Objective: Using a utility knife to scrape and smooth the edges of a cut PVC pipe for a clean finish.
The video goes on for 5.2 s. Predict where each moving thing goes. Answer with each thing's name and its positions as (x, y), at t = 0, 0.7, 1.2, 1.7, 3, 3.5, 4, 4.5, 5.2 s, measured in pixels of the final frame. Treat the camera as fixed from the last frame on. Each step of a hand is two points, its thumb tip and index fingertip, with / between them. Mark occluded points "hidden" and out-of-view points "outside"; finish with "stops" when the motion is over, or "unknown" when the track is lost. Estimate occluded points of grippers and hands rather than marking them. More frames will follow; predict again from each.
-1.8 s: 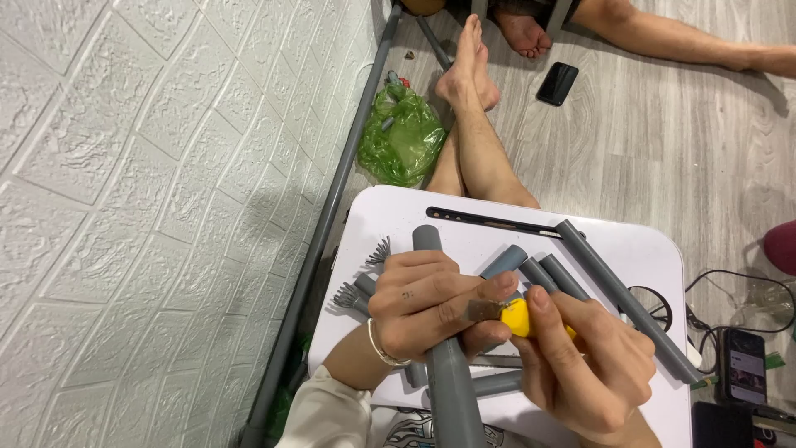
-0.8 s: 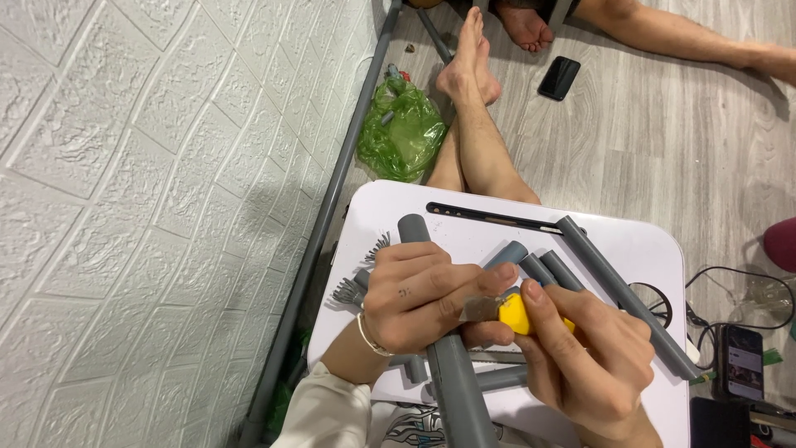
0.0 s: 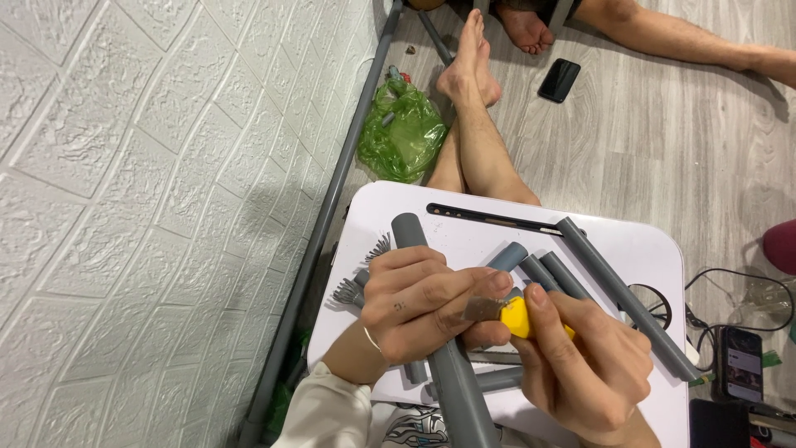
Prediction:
long gray PVC pipe with slits: (446, 358) (444, 354) (443, 359) (444, 361) (446, 363) (445, 366) (443, 362) (442, 363) (426, 359)
yellow utility knife: (517, 316) (513, 322) (513, 323) (514, 322) (516, 328) (515, 325) (515, 319) (517, 321) (544, 315)
left hand: (507, 338)/(505, 281) (506, 343)/(507, 276) (506, 341)/(505, 281) (502, 345)/(503, 285) (502, 353)/(505, 292) (502, 347)/(499, 301) (501, 335)/(500, 296) (500, 335)/(501, 299) (498, 345)/(502, 288)
right hand: (520, 322)/(536, 291) (521, 327)/(526, 295) (524, 325)/(530, 295) (523, 322)/(532, 295) (525, 329)/(537, 304) (525, 328)/(535, 299) (519, 329)/(535, 296) (522, 331)/(538, 299) (545, 330)/(570, 291)

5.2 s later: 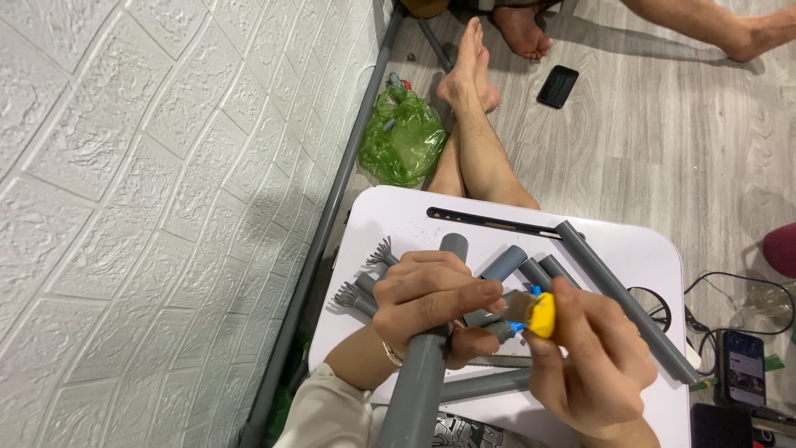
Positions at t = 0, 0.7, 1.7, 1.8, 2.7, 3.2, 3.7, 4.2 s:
long gray PVC pipe with slits: (424, 356) (436, 354) (437, 360) (438, 361) (435, 365) (435, 367) (409, 336) (447, 271)
yellow utility knife: (541, 315) (518, 323) (519, 325) (519, 324) (519, 327) (519, 327) (572, 294) (574, 291)
left hand: (494, 342)/(498, 286) (502, 340)/(505, 296) (500, 339)/(495, 305) (501, 340)/(498, 305) (501, 340)/(501, 307) (501, 337)/(500, 310) (495, 304)/(497, 295) (489, 302)/(559, 249)
right hand: (542, 330)/(565, 290) (525, 333)/(535, 298) (524, 332)/(541, 303) (523, 333)/(540, 301) (525, 330)/(539, 305) (526, 330)/(541, 305) (571, 312)/(589, 266) (569, 303)/(594, 263)

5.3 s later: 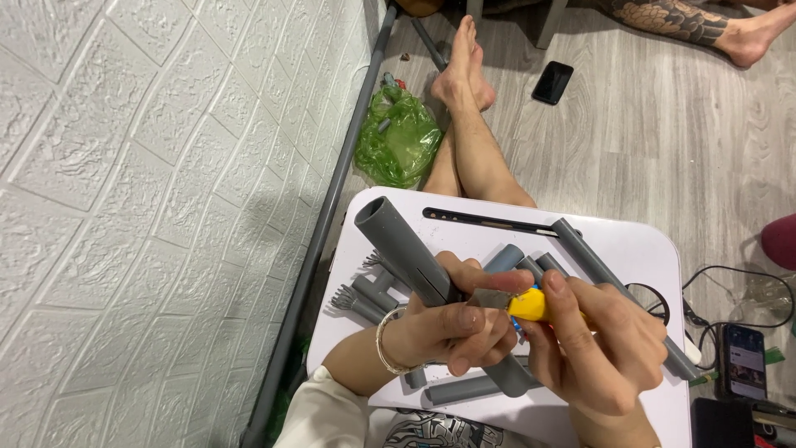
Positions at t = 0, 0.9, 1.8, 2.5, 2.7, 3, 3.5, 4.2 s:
long gray PVC pipe with slits: (427, 280) (423, 282) (421, 291) (411, 307) (409, 310) (414, 306) (407, 328) (401, 326)
yellow utility knife: (529, 305) (530, 310) (527, 304) (526, 313) (526, 314) (524, 311) (516, 321) (515, 323)
left hand: (478, 316)/(528, 279) (484, 319)/(520, 291) (485, 314)/(527, 276) (486, 320)/(517, 294) (481, 322)/(511, 294) (489, 316)/(527, 278) (485, 333)/(518, 292) (489, 331)/(509, 306)
right hand: (538, 317)/(555, 278) (533, 318)/(559, 283) (538, 319)/(551, 278) (526, 323)/(552, 287) (525, 321)/(551, 287) (523, 328)/(549, 284) (525, 334)/(540, 295) (521, 334)/(538, 297)

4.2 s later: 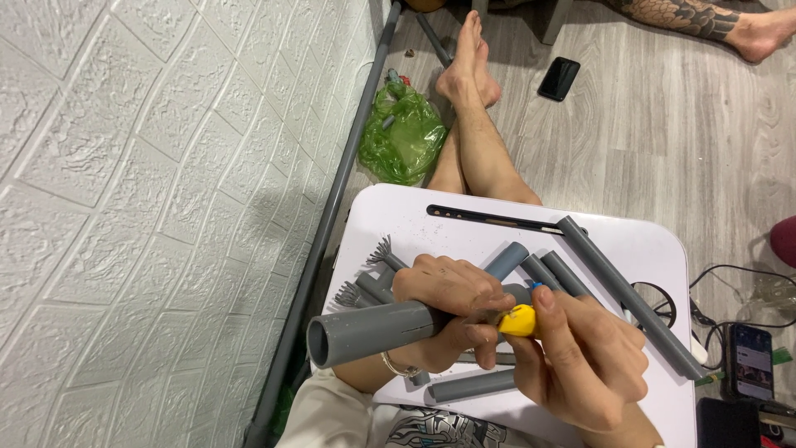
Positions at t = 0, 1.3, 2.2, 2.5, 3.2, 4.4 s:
long gray PVC pipe with slits: (404, 324) (407, 305) (460, 299) (482, 318) (471, 338) (499, 353)
yellow utility knife: (519, 321) (585, 294) (632, 322) (646, 310) (548, 304) (539, 295)
left hand: (493, 329)/(514, 304) (488, 301)/(504, 296) (529, 329)/(579, 262) (537, 350)/(584, 283) (540, 368)/(554, 236) (505, 312)/(535, 229)
right hand: (525, 333)/(543, 295) (579, 306)/(613, 266) (584, 318)/(591, 269) (559, 305)/(604, 279) (552, 332)/(549, 246) (538, 313)/(544, 249)

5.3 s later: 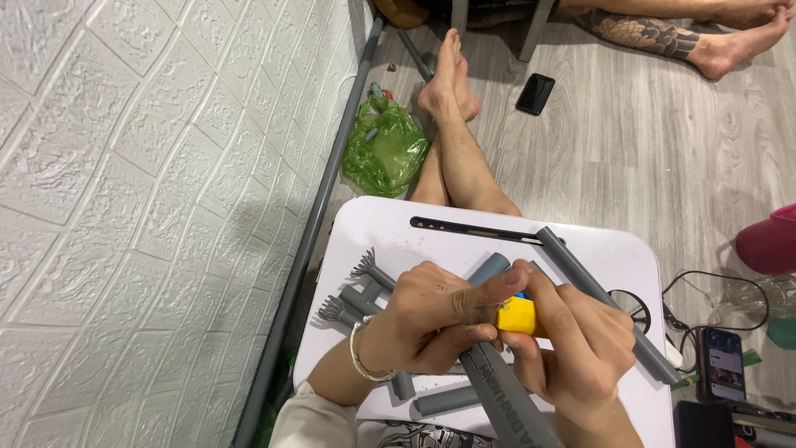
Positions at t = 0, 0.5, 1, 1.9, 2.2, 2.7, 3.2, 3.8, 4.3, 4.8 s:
long gray PVC pipe with slits: (483, 365) (486, 361) (479, 373) (492, 362) (491, 362) (496, 362) (520, 371) (505, 387) (472, 385) (468, 376)
yellow utility knife: (516, 315) (519, 313) (515, 319) (518, 316) (518, 316) (534, 308) (617, 326) (637, 336) (579, 318) (521, 310)
left hand: (489, 331)/(519, 275) (488, 327)/(511, 273) (483, 334)/(499, 251) (489, 325)/(508, 273) (486, 322)/(503, 271) (494, 315)/(508, 264) (516, 317)/(544, 259) (522, 344)/(552, 271) (506, 343)/(543, 252) (489, 339)/(518, 245)
right hand: (514, 336)/(526, 270) (518, 331)/(536, 266) (515, 339)/(521, 271) (520, 334)/(534, 266) (516, 330)/(537, 267) (531, 326)/(556, 259) (548, 305)/(550, 277) (556, 316)/(558, 309) (581, 342)/(539, 275) (529, 331)/(524, 264)

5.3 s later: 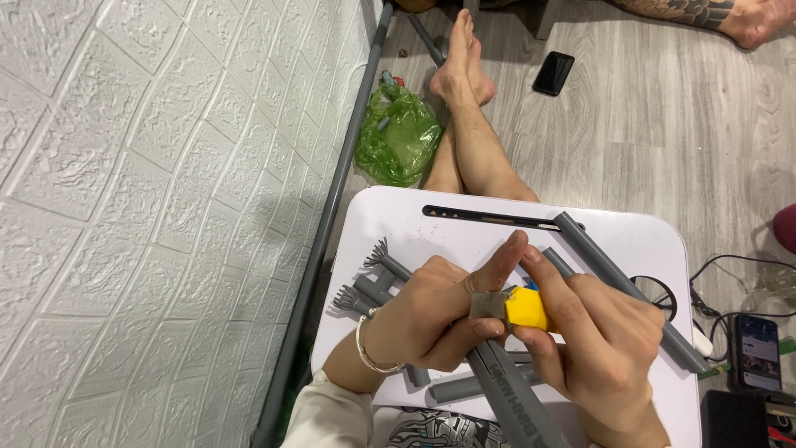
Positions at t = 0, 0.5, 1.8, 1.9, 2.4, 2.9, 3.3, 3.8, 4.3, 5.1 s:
long gray PVC pipe with slits: (489, 362) (487, 359) (480, 360) (480, 360) (482, 357) (494, 367) (535, 362) (528, 362) (475, 382) (450, 368)
yellow utility knife: (525, 307) (523, 307) (526, 303) (525, 303) (524, 303) (595, 299) (648, 334) (655, 334) (645, 333) (524, 303)
left hand: (497, 327)/(510, 243) (495, 323)/(512, 249) (488, 322)/(522, 261) (491, 319)/(522, 263) (482, 315)/(516, 262) (499, 320)/(523, 241) (520, 308)/(560, 262) (514, 310)/(562, 268) (510, 342)/(544, 246) (484, 321)/(529, 236)
right hand: (529, 330)/(531, 253) (527, 327)/(533, 250) (527, 322)/(535, 251) (527, 324)/(536, 252) (522, 320)/(542, 252) (570, 312)/(566, 249) (564, 297)/(562, 276) (566, 286)/(565, 286) (540, 296)/(560, 291) (519, 319)/(534, 249)

